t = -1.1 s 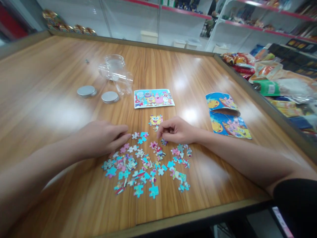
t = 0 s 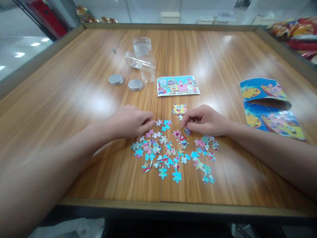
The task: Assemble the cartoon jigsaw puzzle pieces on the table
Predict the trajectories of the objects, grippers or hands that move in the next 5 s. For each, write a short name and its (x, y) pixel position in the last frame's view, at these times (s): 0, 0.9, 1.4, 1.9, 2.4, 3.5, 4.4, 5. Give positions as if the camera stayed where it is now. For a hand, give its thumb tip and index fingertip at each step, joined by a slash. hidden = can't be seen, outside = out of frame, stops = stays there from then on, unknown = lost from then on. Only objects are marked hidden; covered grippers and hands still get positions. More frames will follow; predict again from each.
purple patterned puzzle piece: (188, 132) (188, 132) (188, 132) (188, 132) (188, 132) (186, 134) (185, 116) (185, 107)
left hand: (152, 124)/(142, 126) (153, 125)/(159, 122) (154, 126)/(158, 122) (154, 125)/(158, 122) (155, 126)/(158, 122) (155, 126)/(158, 122) (156, 125)/(157, 124) (164, 122)/(166, 119)
right hand: (185, 126)/(181, 130) (185, 127)/(182, 130) (189, 113)/(182, 112) (188, 113)/(181, 111) (186, 126)/(179, 126) (184, 141)/(183, 137) (188, 149)/(192, 145) (184, 108)/(184, 108)

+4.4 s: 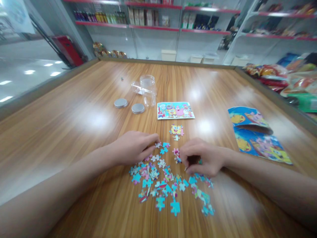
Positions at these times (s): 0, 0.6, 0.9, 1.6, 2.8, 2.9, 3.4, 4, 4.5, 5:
purple patterned puzzle piece: (183, 140) (182, 130) (182, 131) (179, 135) stops
left hand: (156, 147)/(157, 145) (164, 145)/(165, 141) (168, 160)/(178, 144) stops
right hand: (187, 174)/(191, 170) (182, 131)/(182, 131) (184, 130)/(182, 130) (182, 138)/(178, 133) stops

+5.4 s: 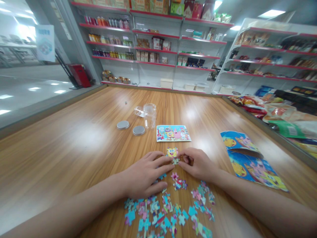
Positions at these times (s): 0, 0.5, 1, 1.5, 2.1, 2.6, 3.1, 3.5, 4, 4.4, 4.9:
turquoise and pink puzzle piece: hidden hidden hidden (165, 172) (165, 172) (171, 168) stops
left hand: (167, 187)/(176, 169) (167, 187)/(176, 169) (167, 186)/(176, 168) (164, 181)/(174, 171) (152, 173)/(156, 172) (159, 190)/(166, 168) (157, 200)/(166, 168) (155, 204)/(167, 170) (155, 194)/(165, 171) (155, 203)/(165, 171) (157, 194)/(166, 169)
right hand: (180, 162)/(178, 158) (183, 158)/(184, 141) (181, 163)/(177, 159) (182, 164)/(186, 167) stops

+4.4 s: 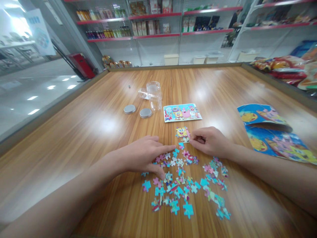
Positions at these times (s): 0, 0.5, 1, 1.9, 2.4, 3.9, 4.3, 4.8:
left hand: (167, 175)/(176, 148) (169, 168)/(176, 147) (164, 163)/(177, 149) (170, 170)/(177, 148) (171, 185)/(178, 148) (168, 208)/(165, 199) (168, 206)/(164, 198) (170, 203)/(166, 198)

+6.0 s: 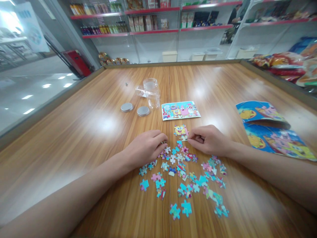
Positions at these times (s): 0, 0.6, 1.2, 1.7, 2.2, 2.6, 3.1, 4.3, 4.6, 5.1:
assembled SpongeBob puzzle section: (180, 131) (180, 131) (180, 131) (176, 138) stops
multicolored puzzle piece: (166, 142) (168, 140) (171, 140) (169, 144) (168, 144) (171, 148) stops
left hand: (167, 144)/(167, 143) (169, 145)/(169, 147) (169, 149)/(174, 146) (169, 148)/(172, 143) (168, 149)/(167, 146) (170, 152)/(168, 150) (173, 149)/(170, 146) (172, 149)/(173, 146) stops
right hand: (189, 141)/(192, 142) (187, 154)/(178, 147) (189, 141)/(182, 138) (188, 148)/(178, 143) (187, 148)/(178, 143) (188, 149)/(178, 143) (187, 149)/(178, 144) (187, 149)/(177, 143) (187, 148)/(177, 143) (188, 149)/(178, 147)

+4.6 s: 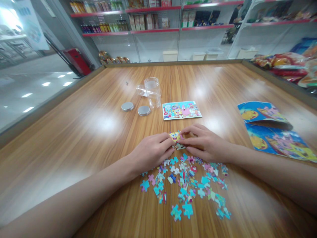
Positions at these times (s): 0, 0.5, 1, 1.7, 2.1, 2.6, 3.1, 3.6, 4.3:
left hand: (174, 149)/(173, 147) (173, 149)/(173, 148) (174, 150)/(171, 151) (173, 152)/(168, 155) (174, 152)/(174, 154) (173, 152)/(172, 155) (173, 152)/(177, 151) (171, 148)/(177, 145) (171, 151)/(177, 146)
right hand: (188, 149)/(178, 143) (189, 149)/(179, 147) (188, 149)/(178, 146) (188, 149)/(179, 147) (188, 149)/(179, 147) (189, 149)/(181, 134) (187, 154)/(179, 147) (188, 153)/(181, 145) (187, 151)/(179, 143)

